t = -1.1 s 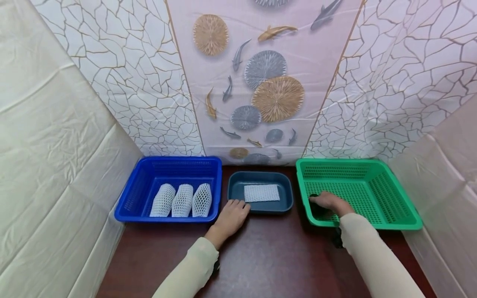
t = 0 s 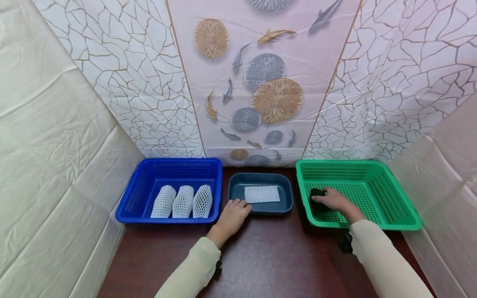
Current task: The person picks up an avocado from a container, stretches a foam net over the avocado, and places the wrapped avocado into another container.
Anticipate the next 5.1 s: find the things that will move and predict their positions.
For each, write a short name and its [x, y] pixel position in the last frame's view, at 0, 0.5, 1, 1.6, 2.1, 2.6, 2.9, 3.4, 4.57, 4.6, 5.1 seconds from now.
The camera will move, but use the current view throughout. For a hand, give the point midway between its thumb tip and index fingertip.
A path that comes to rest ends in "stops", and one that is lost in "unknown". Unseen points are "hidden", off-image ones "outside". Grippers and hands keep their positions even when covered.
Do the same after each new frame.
dark green avocado: [319, 200] [320, 196] [316, 194] [304, 203] [290, 222] [285, 237] [287, 239] [288, 239] stops
left hand: [254, 208] [254, 209] [254, 209] [254, 208] [254, 209] [254, 209] [254, 209] [254, 209] [255, 208] [255, 208] [262, 198]
right hand: [321, 192] [321, 189] [316, 189] [302, 199] [287, 218] [285, 233] [288, 234] [289, 234] [288, 228] [288, 227] [285, 212]

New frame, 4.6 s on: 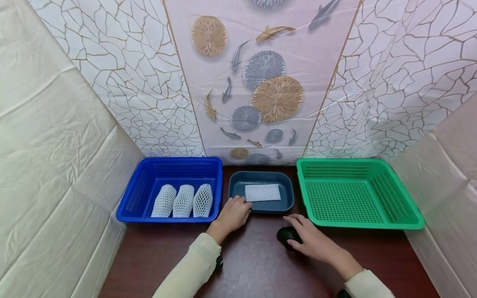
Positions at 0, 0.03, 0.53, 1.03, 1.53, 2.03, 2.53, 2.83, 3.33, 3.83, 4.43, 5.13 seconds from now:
white foam net sleeve: [262, 192] [262, 192] [262, 192] [267, 192] [267, 192] [268, 192] [266, 185] [267, 182] [271, 187] [275, 193] [279, 193] [276, 201]
left hand: [256, 208] [256, 208] [263, 198] [265, 194] [265, 195] [264, 191] [261, 185] [261, 181] [264, 186] [269, 192] [280, 191] [277, 187]
right hand: [289, 227] [289, 227] [285, 212] [283, 192] [284, 190] [283, 191] [287, 187] [291, 186] [291, 188] [289, 192] [288, 193] [289, 200]

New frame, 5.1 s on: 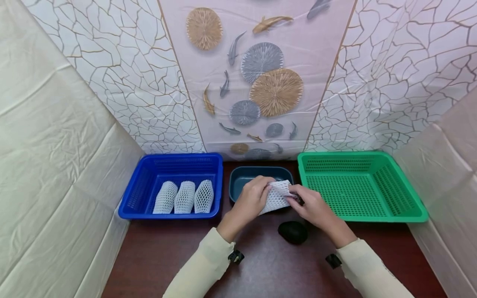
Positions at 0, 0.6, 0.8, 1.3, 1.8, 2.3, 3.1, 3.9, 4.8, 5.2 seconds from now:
white foam net sleeve: [276, 196] [267, 196] [270, 198] [274, 197] [273, 201] [270, 203] [268, 202] [273, 198] [265, 192] [263, 195]
left hand: [277, 183] [269, 180] [271, 183] [275, 193] [274, 194] [271, 190] [266, 189] [280, 197] [267, 193] [265, 196]
right hand: [289, 195] [287, 205] [287, 202] [286, 199] [287, 196] [287, 203] [288, 204] [287, 202] [291, 213] [289, 231]

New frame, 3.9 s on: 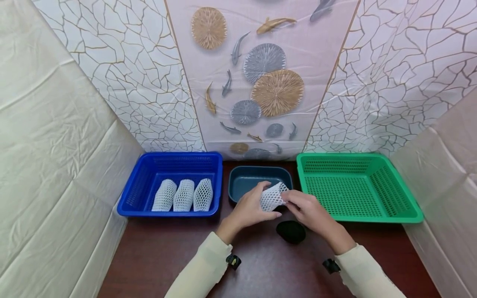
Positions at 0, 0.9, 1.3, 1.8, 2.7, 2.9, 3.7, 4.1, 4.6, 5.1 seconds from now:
dark green avocado: [291, 232] [291, 232] [289, 234] [291, 234] [289, 219] [291, 210] [288, 197] [282, 199] [277, 199] [271, 202]
white foam net sleeve: [273, 197] [264, 191] [262, 194] [261, 196] [260, 195] [259, 195] [264, 197] [268, 199] [268, 199] [269, 203]
left hand: [279, 196] [266, 192] [265, 195] [263, 195] [262, 194] [261, 194] [266, 195] [270, 197] [271, 199] [274, 202]
right hand: [287, 201] [290, 212] [288, 230] [294, 232] [294, 218] [297, 209] [293, 196] [287, 199] [286, 199] [281, 201]

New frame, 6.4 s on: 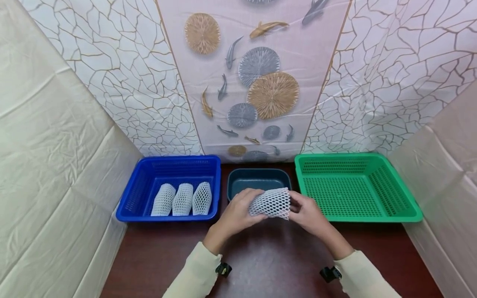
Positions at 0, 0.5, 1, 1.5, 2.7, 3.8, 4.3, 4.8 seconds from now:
dark green avocado: [267, 204] [267, 208] [262, 205] [230, 187] [161, 181] [147, 194] [148, 197] hidden
white foam net sleeve: [269, 204] [270, 208] [265, 204] [233, 186] [162, 178] [149, 192] [149, 195] hidden
left hand: [270, 203] [274, 205] [268, 202] [238, 185] [166, 179] [151, 196] [151, 198] unknown
right hand: [285, 201] [280, 206] [278, 200] [268, 200] [219, 220] stops

